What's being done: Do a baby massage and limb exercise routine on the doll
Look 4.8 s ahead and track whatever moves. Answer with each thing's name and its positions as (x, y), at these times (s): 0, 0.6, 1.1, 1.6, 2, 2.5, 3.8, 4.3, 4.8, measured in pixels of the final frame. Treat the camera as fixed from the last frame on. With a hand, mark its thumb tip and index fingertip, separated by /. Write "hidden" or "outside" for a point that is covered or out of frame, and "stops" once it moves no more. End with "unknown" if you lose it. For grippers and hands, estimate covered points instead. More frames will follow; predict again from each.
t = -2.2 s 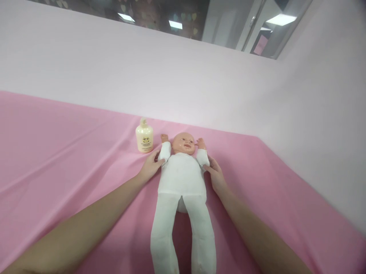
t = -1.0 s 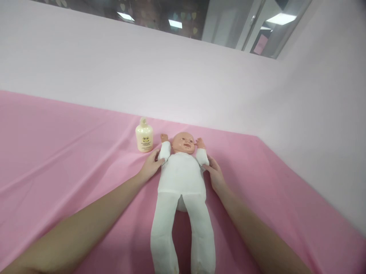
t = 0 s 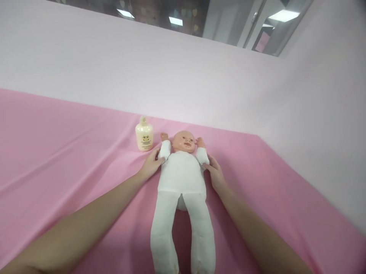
left hand: (166, 158)/(165, 147) (166, 158)/(165, 147) (166, 157)/(165, 147) (166, 158)/(165, 147) (166, 161)/(166, 153) stops
right hand: (204, 164)/(204, 153) (204, 164)/(204, 153) (204, 164)/(205, 153) (204, 164)/(204, 153) (204, 168)/(204, 161) (204, 168)/(206, 168) (205, 165)/(204, 163) stops

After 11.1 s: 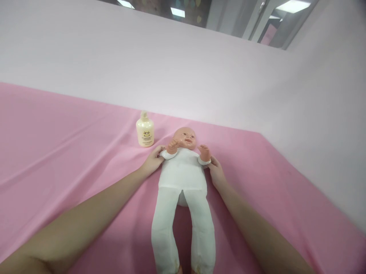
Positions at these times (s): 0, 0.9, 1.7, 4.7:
left hand: (168, 157)/(170, 149) (171, 158)/(168, 154) (169, 149)/(166, 156) (169, 159)/(167, 158)

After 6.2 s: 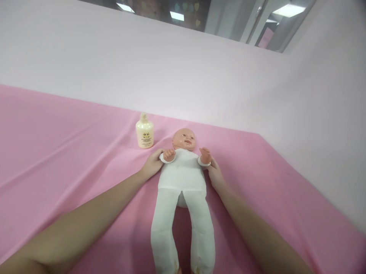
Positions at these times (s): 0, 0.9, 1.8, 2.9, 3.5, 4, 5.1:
left hand: (169, 158)/(169, 157) (169, 158)/(171, 152) (166, 160)/(170, 153) (173, 162)/(172, 156) (173, 166)/(174, 156) stops
right hand: (202, 164)/(202, 157) (204, 160)/(204, 155) (209, 156)/(204, 155) (207, 160)/(209, 151) (206, 160)/(202, 156) (205, 161)/(203, 153) (204, 162)/(200, 165)

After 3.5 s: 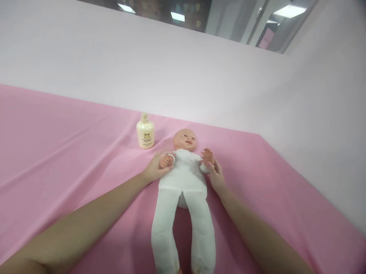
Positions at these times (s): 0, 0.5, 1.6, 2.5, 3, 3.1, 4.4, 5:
right hand: (207, 161)/(202, 157) (206, 161)/(203, 153) (205, 163)/(201, 165) (206, 161)/(201, 166) (205, 161)/(201, 165) (205, 161)/(201, 165) (209, 161)/(201, 165) (213, 157)/(210, 151)

